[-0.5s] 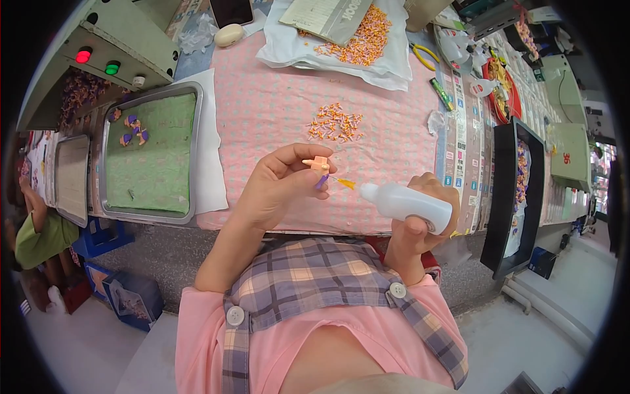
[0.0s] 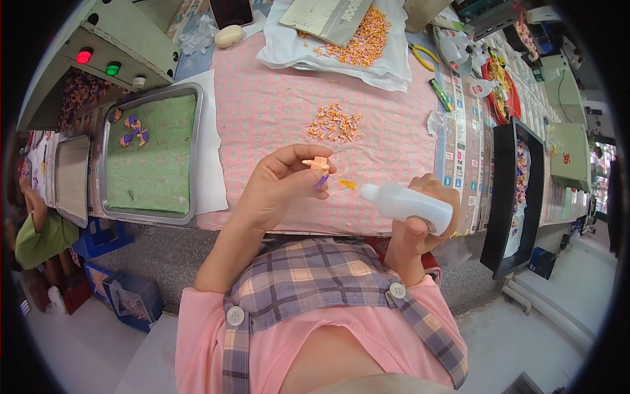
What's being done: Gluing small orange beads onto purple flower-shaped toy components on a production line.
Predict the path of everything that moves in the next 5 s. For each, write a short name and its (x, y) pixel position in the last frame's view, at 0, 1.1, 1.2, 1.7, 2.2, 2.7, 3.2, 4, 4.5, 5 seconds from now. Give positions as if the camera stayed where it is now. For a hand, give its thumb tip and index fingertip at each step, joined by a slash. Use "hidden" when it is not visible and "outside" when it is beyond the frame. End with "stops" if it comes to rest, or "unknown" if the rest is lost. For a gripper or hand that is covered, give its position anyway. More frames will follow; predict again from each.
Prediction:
white squeeze glue bottle with yellow nozzle: (408, 204) (473, 148) (473, 146) (469, 161) stops
peach and purple toy figure: (319, 168) (278, 135) (263, 131) (270, 131) (306, 159) (317, 165) (319, 166) (324, 166) stops
tiny orange bead piece: hidden hidden hidden hidden hidden (341, 158) (340, 162) (339, 171) stops
left hand: (320, 171)/(327, 151) (282, 139)/(284, 124) (265, 130)/(264, 116) (271, 131)/(271, 119) (307, 160)/(307, 147) (320, 168)/(317, 155) (322, 168)/(320, 156) (327, 171)/(328, 158) (331, 177)/(330, 162) (329, 182)/(331, 162)
right hand: (407, 230)/(425, 194) (470, 155)/(476, 151) (467, 152)/(476, 149) (432, 149)/(438, 145) (360, 147)/(364, 143) (352, 165)/(351, 154) (352, 166)/(353, 160) (350, 175)/(352, 172) stops

